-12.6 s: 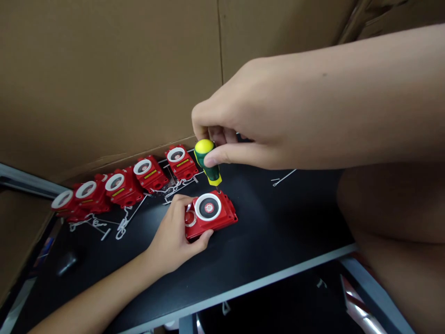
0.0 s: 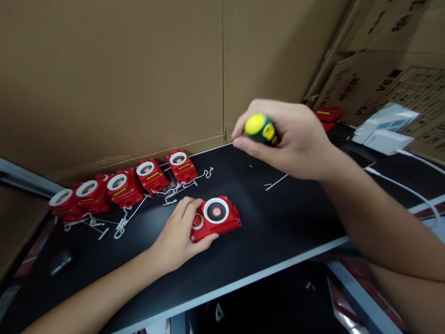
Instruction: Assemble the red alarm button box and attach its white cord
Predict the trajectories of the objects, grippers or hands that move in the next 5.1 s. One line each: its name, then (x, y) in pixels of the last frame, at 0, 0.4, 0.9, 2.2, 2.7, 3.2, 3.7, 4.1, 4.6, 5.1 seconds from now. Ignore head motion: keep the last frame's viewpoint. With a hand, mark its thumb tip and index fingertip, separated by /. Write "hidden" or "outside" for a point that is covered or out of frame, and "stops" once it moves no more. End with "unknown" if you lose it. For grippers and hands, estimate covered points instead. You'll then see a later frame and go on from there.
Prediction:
red alarm button box: (216, 217) (214, 216) (211, 213) (212, 207) stops
green and yellow screwdriver: (263, 131) (264, 169) (257, 176) (239, 184) (253, 145) (254, 160) (250, 163) (248, 163) (247, 162) (250, 159)
small metal screw: (268, 185) hidden hidden hidden (234, 199) stops
left hand: (214, 232)/(207, 208) (210, 230)/(204, 207) (197, 229)/(196, 203) (202, 222)/(198, 204) stops
right hand: (233, 148)/(234, 142) (267, 185)/(268, 180) (263, 185)/(266, 181) (227, 207)/(231, 195) (245, 139)/(239, 145) (248, 154)/(239, 159) (246, 159)/(238, 162) (243, 159)/(236, 162) (244, 146)/(235, 154) (243, 152)/(237, 156)

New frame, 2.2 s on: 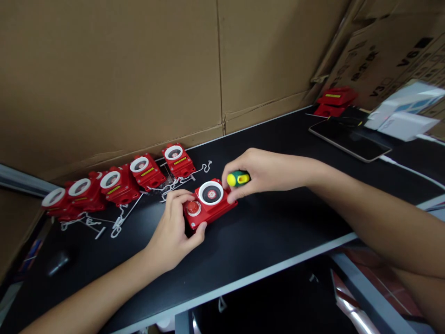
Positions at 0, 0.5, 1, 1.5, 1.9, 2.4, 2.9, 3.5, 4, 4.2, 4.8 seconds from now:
green and yellow screwdriver: (238, 179) (253, 134) (253, 153) (250, 156) (247, 156) (246, 155) (249, 151) (245, 155) (234, 162) (238, 162) (226, 157)
right hand: (225, 204)/(230, 190) (242, 127)/(237, 136) (246, 146)/(237, 152) (245, 152)/(236, 155) (240, 152)/(234, 155) (241, 135)/(233, 146) (240, 143)/(235, 148) (232, 155)/(230, 156) (224, 195)/(213, 171) (228, 192)/(219, 170) (226, 178)/(211, 166)

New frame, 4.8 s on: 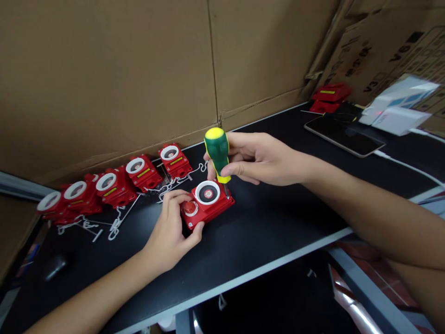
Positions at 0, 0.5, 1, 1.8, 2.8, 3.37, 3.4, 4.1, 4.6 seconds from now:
green and yellow screwdriver: (219, 157) (224, 160) (237, 160) (232, 163) (233, 157) (236, 160) stops
right hand: (220, 178)/(205, 166) (226, 178)/(204, 155) (223, 203)/(214, 168) (234, 182)/(219, 166) (230, 183)/(210, 147) (230, 185)/(222, 165) (229, 186)/(221, 166) (232, 187)/(222, 167) (236, 187)/(227, 170)

